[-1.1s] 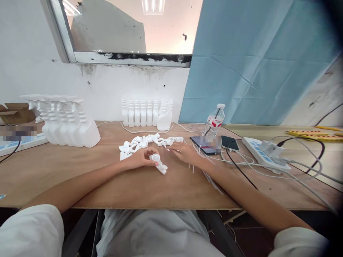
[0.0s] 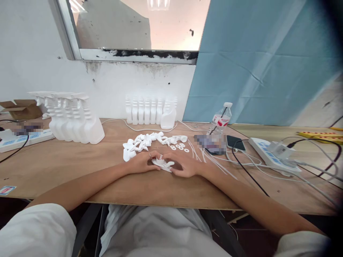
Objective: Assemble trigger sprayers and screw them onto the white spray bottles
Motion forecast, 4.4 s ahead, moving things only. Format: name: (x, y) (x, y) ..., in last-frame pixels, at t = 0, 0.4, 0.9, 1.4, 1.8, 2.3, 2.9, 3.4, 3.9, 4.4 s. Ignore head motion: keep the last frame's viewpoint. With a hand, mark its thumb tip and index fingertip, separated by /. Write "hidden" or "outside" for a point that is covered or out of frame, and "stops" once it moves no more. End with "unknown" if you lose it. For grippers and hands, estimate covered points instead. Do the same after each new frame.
white trigger sprayer head: (163, 164) (163, 165) (163, 164) (163, 164) (163, 164) (163, 164) (163, 164) (162, 164) (162, 164) (161, 143)
thin translucent dip tube: hidden hidden hidden (195, 151) (201, 139) (182, 129) (188, 140) (166, 135) (166, 136) (201, 119)
left hand: (160, 169)/(159, 161) (159, 169)/(159, 163) (160, 169)/(158, 162) (159, 168)/(162, 160) (160, 168)/(161, 160) (159, 168)/(164, 157) (160, 168)/(166, 156) (161, 168)/(163, 159) (161, 168)/(163, 160) (160, 146)/(161, 141)
right hand: (170, 171)/(161, 161) (167, 170)/(159, 161) (168, 163)/(162, 153) (192, 145)/(195, 146) (194, 137)/(191, 136) (174, 145)/(173, 147) (164, 153)/(163, 158) (158, 153)/(164, 159) (157, 154)/(163, 160) (169, 149)/(167, 141)

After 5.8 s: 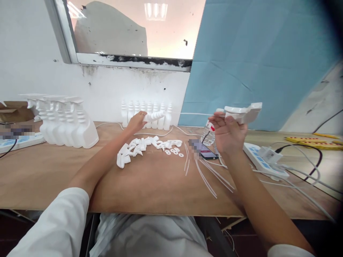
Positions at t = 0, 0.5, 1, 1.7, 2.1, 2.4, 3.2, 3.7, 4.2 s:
white trigger sprayer head: (244, 113) (247, 113) (230, 114) (172, 111) (156, 112) (156, 113) stops
white spray bottle: (152, 117) (150, 118) (153, 121) (162, 152) (151, 152) stops
thin translucent dip tube: (200, 114) (199, 115) (194, 120) hidden hidden hidden hidden hidden hidden
left hand: (146, 122)/(147, 115) (143, 123)/(145, 116) (144, 124)/(148, 117) (163, 146)/(158, 139) (155, 110)/(155, 108) (154, 111)/(147, 112) stops
right hand: (226, 116)/(224, 114) (230, 117)/(228, 115) (218, 119)/(216, 117) (167, 120)/(169, 119) (156, 120)/(155, 118) (159, 121)/(158, 120) (157, 121)/(157, 119) (157, 122)/(155, 121) (150, 125)/(154, 124)

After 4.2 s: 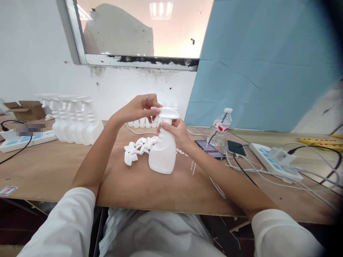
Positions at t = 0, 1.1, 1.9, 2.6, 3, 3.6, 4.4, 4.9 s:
white trigger sprayer head: (167, 114) (183, 91) (96, 102) stops
white spray bottle: (163, 153) (159, 132) (106, 132) stops
white trigger sprayer head: (129, 158) (129, 158) (129, 158) (131, 156) (145, 163) (163, 162) (162, 164) (162, 166)
left hand: (164, 112)/(156, 112) (154, 134)/(152, 125) (108, 130)/(99, 126) (136, 158)/(135, 153) (147, 168)/(148, 161) (161, 166)/(163, 159) (161, 166)/(164, 158) (160, 178)/(162, 163)
right hand: (160, 124)/(163, 123) (183, 120)/(180, 103) (183, 149)/(180, 152) (178, 155)/(175, 156) (176, 155)/(171, 154) (174, 152)/(173, 154) (167, 166)/(160, 161) (163, 170)/(162, 162)

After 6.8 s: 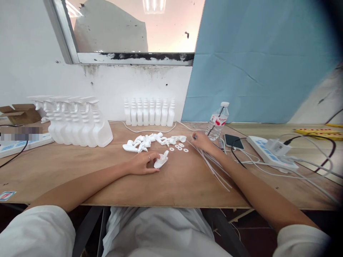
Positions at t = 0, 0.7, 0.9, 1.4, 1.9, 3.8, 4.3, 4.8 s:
thin translucent dip tube: (200, 152) (195, 132) (190, 128) (188, 130) (182, 126) (171, 129) (170, 133) (168, 133)
left hand: (159, 171)/(161, 159) (159, 171)/(161, 157) (159, 172)/(162, 153) (159, 171)/(162, 155) (159, 173)/(163, 155) (159, 172)/(162, 155) (160, 170)/(159, 157) (156, 159)/(157, 146)
right hand: (193, 141)/(191, 138) (180, 134)/(178, 134) (178, 136)/(175, 140) (171, 143)/(170, 146) (163, 151)/(165, 156) unknown

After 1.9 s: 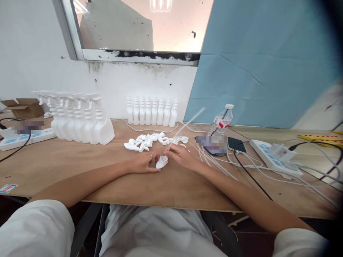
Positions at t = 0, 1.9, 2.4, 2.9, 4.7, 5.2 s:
white trigger sprayer head: (162, 162) (163, 160) (160, 161) (162, 162) hidden (342, 30)
white spray bottle: (130, 112) (130, 112) (130, 112) (130, 112) (171, 142) (171, 142)
thin translucent dip tube: (185, 127) (173, 129) (172, 133) (170, 133) hidden (249, 85)
left hand: (160, 173)/(164, 155) (160, 172)/(163, 155) (161, 170)/(160, 157) (157, 158)/(159, 146) (159, 152)/(160, 139) (158, 152)/(160, 140)

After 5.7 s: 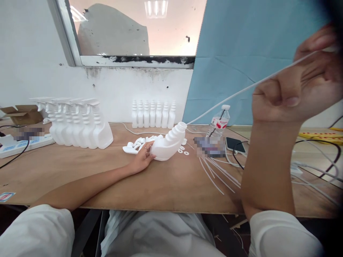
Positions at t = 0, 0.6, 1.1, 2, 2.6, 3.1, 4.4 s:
white trigger sprayer head: (224, 84) (173, 111) (167, 109) (165, 110) (165, 109) (166, 109) (78, 109)
white spray bottle: (167, 145) (166, 145) (163, 145) (160, 146) (160, 146) (161, 145) (97, 143)
left hand: (156, 155)/(158, 142) (159, 157)/(158, 144) (167, 110)/(164, 99) (160, 107)/(161, 107) (161, 107)/(162, 107) (161, 107)/(161, 107) (97, 153)/(88, 152)
right hand: (342, 31)/outside (172, 118)/(177, 117) (160, 117)/(164, 111) (163, 117)/(163, 112) (164, 117)/(160, 117) (159, 117)/(160, 118) (159, 169)/(149, 162)

